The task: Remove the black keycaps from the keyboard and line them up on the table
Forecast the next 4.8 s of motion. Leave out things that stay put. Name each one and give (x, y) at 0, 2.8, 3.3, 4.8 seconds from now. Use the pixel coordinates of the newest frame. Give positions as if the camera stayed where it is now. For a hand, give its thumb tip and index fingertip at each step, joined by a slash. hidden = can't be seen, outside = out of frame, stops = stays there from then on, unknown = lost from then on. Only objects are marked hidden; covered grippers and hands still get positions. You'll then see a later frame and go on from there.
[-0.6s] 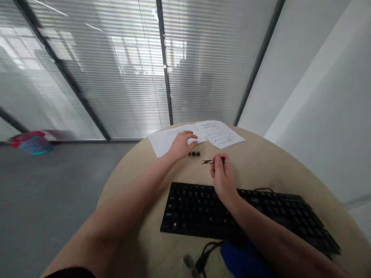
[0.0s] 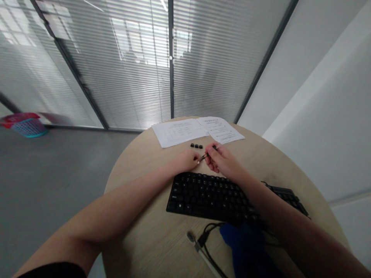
keycap puller with black handle and wire loops: (212, 151) (230, 153) (229, 153) (215, 163)
left hand: (200, 160)/(199, 165) (203, 149)/(207, 145) (203, 149)/(208, 145) (204, 165)/(203, 170)
right hand: (206, 147)/(207, 154) (226, 149)/(219, 152) (225, 148)/(222, 153) (208, 165)/(208, 170)

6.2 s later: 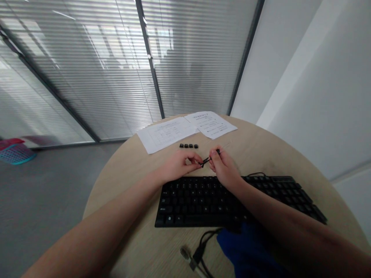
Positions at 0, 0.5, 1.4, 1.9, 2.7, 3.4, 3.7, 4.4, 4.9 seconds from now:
keycap puller with black handle and wire loops: (216, 154) (223, 150) (222, 150) (224, 147) (258, 129) (220, 160) (210, 162) (208, 170) (217, 162)
black keycap: (201, 164) (197, 153) (200, 146) stops
left hand: (201, 166)/(203, 166) (195, 154)/(197, 153) (199, 149)/(204, 143) (195, 156)/(197, 159) (197, 171)/(193, 176) (197, 170)/(192, 177) (196, 171)/(192, 178) (197, 171)/(193, 178) (195, 168)/(195, 171)
right hand: (211, 150)/(210, 157) (221, 144)/(216, 152) (219, 143)/(216, 152) (220, 143)/(219, 148) (246, 129)/(242, 136) (212, 158)/(217, 164) (204, 159)/(207, 167) (201, 174)/(202, 177) (212, 159)/(212, 165)

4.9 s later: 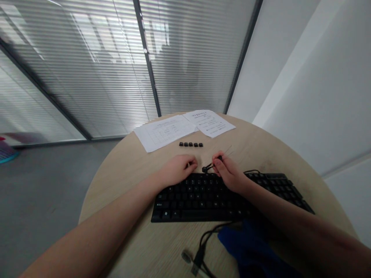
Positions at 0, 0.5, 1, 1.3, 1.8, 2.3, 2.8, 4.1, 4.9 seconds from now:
keycap puller with black handle and wire loops: (218, 160) (218, 159) (225, 153) (233, 149) (231, 149) (231, 149) (231, 149) (217, 165) (220, 160)
black keycap: (205, 169) (203, 169) (196, 152) (206, 143) stops
left hand: (196, 166)/(195, 169) (200, 171)/(202, 171) (195, 152)/(196, 150) (205, 144)/(208, 142) (203, 146)/(208, 143) (203, 147)/(207, 143) (195, 162)/(195, 165) (197, 170)/(194, 176) (203, 172)/(205, 168)
right hand: (213, 158)/(213, 163) (212, 158)/(210, 164) (223, 148)/(219, 156) (232, 146)/(225, 151) (229, 147)/(222, 152) (228, 146)/(222, 152) (229, 147)/(223, 153) (211, 167)/(211, 172) (215, 160)/(214, 165)

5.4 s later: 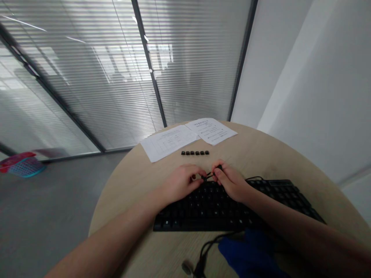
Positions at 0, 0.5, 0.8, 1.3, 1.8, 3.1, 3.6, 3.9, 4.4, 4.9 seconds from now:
keycap puller with black handle and wire loops: (218, 168) (221, 164) (216, 172) (215, 174) (215, 174) (222, 165) (221, 168) (219, 172) (222, 171) (226, 165)
black keycap: (204, 178) (196, 159) (212, 151) stops
left hand: (201, 181)/(206, 179) (195, 160)/(197, 158) (209, 152)/(213, 152) (209, 154)/(214, 148) (210, 154)/(215, 148) (206, 183)/(208, 184) (204, 182)/(206, 184) (204, 182)/(206, 183) (204, 182)/(205, 183) (204, 180)/(208, 169)
right hand: (213, 169)/(212, 174) (215, 163)/(215, 169) (208, 175)/(210, 179) (206, 178)/(208, 180) (206, 177)/(208, 180) (217, 168)/(219, 173) (215, 170)/(218, 176) (213, 177)/(215, 182) (217, 173)/(217, 178) (220, 165)/(221, 170)

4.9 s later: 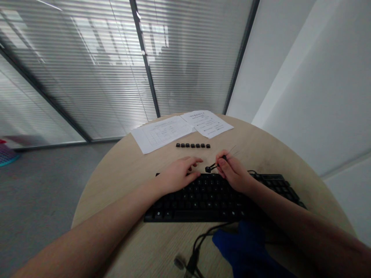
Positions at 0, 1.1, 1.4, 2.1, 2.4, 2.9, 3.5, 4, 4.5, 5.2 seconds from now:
keycap puller with black handle and wire loops: (223, 159) (238, 147) (237, 148) (235, 148) (234, 150) (225, 153) (219, 159) (218, 164) (220, 164) (223, 157)
black keycap: (208, 169) (217, 144) (213, 145) stops
left hand: (199, 174)/(203, 163) (213, 146)/(215, 146) (212, 147)/(214, 145) (208, 141)/(211, 139) (197, 165)/(198, 166) (195, 176)/(196, 177) (190, 174)/(193, 177) (191, 174)/(193, 177) (191, 174)/(193, 177) (200, 173)/(203, 166)
right hand: (217, 159)/(217, 164) (239, 140)/(232, 149) unknown

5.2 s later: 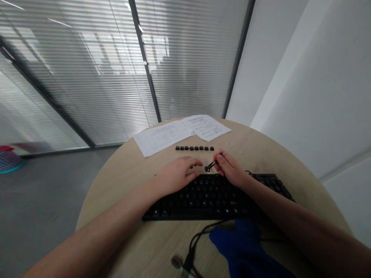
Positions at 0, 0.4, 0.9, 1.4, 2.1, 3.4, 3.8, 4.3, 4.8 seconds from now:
keycap puller with black handle and wire loops: (219, 158) (224, 152) (260, 120) (268, 114) (262, 116) (258, 120) (241, 137) (229, 162) (225, 166)
black keycap: (207, 168) (210, 163) (219, 143) (216, 147) (213, 147) (216, 148) stops
left hand: (198, 174)/(201, 167) (207, 165)/(209, 166) (216, 145)/(216, 145) (215, 150)/(219, 145) (213, 150)/(215, 147) (190, 145)/(190, 148) (186, 174)/(189, 173) (186, 174)/(189, 178) (186, 175)/(188, 179)
right hand: (214, 154)/(215, 161) (220, 146)/(218, 154) (259, 104)/(254, 119) (270, 98)/(264, 113) (262, 104)/(258, 116) (255, 107)/(252, 121) (237, 130)/(235, 140) (222, 161)/(224, 168) (221, 169)/(221, 173)

